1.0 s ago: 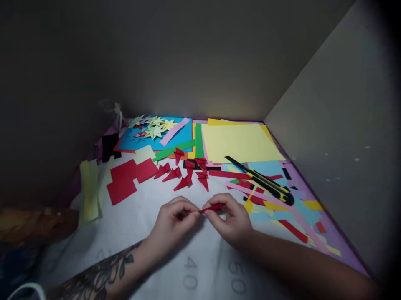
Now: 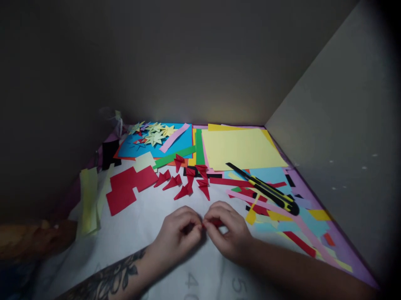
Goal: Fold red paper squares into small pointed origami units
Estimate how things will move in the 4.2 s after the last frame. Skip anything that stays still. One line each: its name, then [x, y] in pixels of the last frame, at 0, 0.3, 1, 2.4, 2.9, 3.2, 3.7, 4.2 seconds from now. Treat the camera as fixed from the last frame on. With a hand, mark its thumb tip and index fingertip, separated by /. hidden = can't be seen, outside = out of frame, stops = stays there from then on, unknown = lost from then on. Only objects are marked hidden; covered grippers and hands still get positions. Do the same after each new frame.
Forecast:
red origami unit: [212, 223] [211, 221] [206, 205] [205, 212] [202, 215] [203, 222] [207, 227] [202, 228]
left hand: [201, 227]/[204, 232] [198, 226]/[200, 232] [191, 208]/[190, 214] [205, 217]/[203, 221] [201, 218]/[200, 221] [200, 219]/[199, 218] [203, 226]/[197, 226] [203, 232]/[197, 232]
right hand: [210, 223]/[207, 223] [209, 221]/[206, 222] [211, 215]/[217, 195] [209, 217]/[212, 213] [204, 220]/[208, 215] [209, 222]/[211, 216] [214, 224]/[216, 229] [210, 229]/[209, 235]

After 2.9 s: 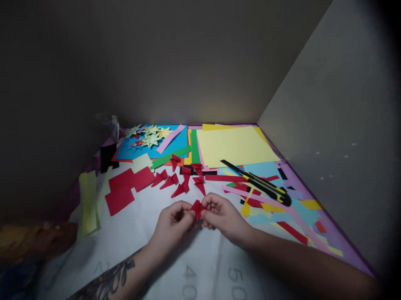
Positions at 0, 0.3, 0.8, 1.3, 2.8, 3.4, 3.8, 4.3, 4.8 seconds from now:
red origami unit: [197, 209] [198, 216] [202, 220] [197, 221] [202, 216] [198, 210] [201, 217] [201, 221] [203, 223]
left hand: [196, 212]/[195, 216] [195, 213]/[194, 212] [198, 219]/[193, 220] [198, 225]/[193, 225] [197, 217]/[202, 210] [196, 210]/[195, 216] [193, 215]/[198, 211] [198, 217]/[200, 217] [197, 217]/[199, 222]
right hand: [199, 213]/[203, 209] [203, 216]/[206, 210] [208, 217]/[211, 221] [204, 221]/[204, 228] [207, 211]/[203, 211] [207, 208]/[206, 209] [204, 211]/[205, 210] [205, 215]/[201, 218] [207, 216]/[202, 220]

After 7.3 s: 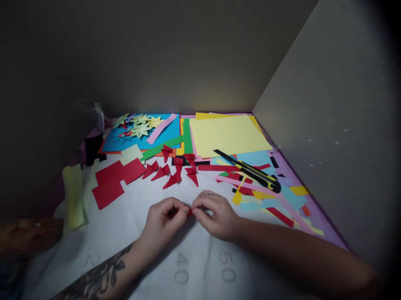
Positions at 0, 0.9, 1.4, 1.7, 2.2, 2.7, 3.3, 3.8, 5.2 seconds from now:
red origami unit: [190, 212] [192, 214] [188, 210] [185, 204] [189, 212] [150, 186] [156, 197] [158, 195] hidden
left hand: [186, 208]/[186, 215] [189, 209]/[190, 213] [184, 204]/[182, 211] [180, 198]/[178, 204] [189, 215]/[192, 217] [144, 187]/[145, 195] [151, 187]/[157, 185] [154, 193]/[158, 192] [171, 212]/[175, 194]
right hand: [197, 210]/[193, 213] [197, 209]/[195, 213] [198, 208]/[195, 213] [200, 203]/[200, 207] [196, 211]/[192, 213] [199, 210]/[191, 203] [199, 208]/[190, 203] [199, 208]/[190, 206] [195, 210]/[188, 212]

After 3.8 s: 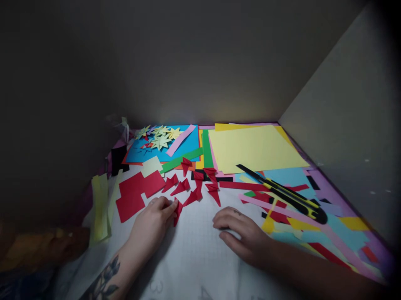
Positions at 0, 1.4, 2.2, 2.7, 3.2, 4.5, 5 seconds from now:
red origami unit: [186, 164] [186, 164] [186, 164] [188, 165] [203, 186] [196, 224] [196, 220]
left hand: [175, 210]/[178, 207] [196, 238]/[199, 214] [181, 172]/[178, 167] [183, 162]/[182, 161] [194, 188]/[196, 190] [189, 212]/[187, 220] [194, 218]/[194, 225]
right hand: [225, 233]/[216, 231] [221, 236]/[214, 237] [219, 241]/[213, 242] [221, 233]/[214, 233] [222, 213]/[219, 204] [200, 221]/[204, 226] [197, 222]/[201, 228]

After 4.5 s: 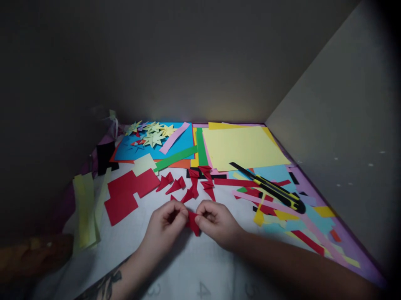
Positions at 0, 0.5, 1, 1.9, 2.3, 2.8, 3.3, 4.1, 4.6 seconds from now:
red origami unit: [194, 222] [193, 218] [188, 213] [200, 232] [192, 214] [194, 216] stops
red origami unit: [209, 188] [209, 188] [209, 188] [200, 205] [205, 200] [199, 206] stops
left hand: [186, 211]/[185, 219] [192, 215]/[192, 223] [186, 208]/[185, 219] [197, 224]/[195, 229] [192, 211]/[192, 216] [191, 213]/[188, 219] [189, 212]/[184, 218] [192, 211]/[186, 221] [190, 211]/[185, 221]
right hand: [197, 219]/[201, 223] [195, 220]/[198, 225] [218, 184]/[211, 182] [207, 205]/[200, 203] [208, 199]/[208, 202] [207, 207]/[206, 213] [206, 209]/[204, 216] [203, 211]/[203, 218] [204, 211]/[204, 219]

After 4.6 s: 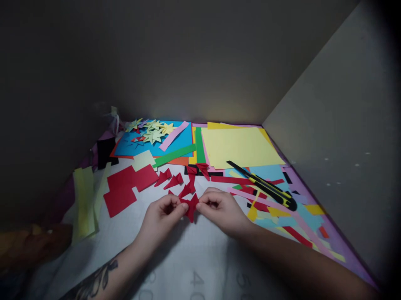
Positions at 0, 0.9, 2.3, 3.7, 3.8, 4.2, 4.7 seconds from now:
left hand: [187, 204]/[181, 213] [186, 204]/[181, 212] [185, 205]/[179, 200] [178, 209]/[187, 199] [178, 210]/[189, 200] [181, 211]/[186, 207] [183, 210]/[188, 208]
right hand: [199, 205]/[200, 212] [198, 206]/[199, 213] [194, 211]/[196, 215] [200, 204]/[202, 210] [200, 204]/[202, 209] [200, 204]/[200, 210] [199, 208]/[201, 214]

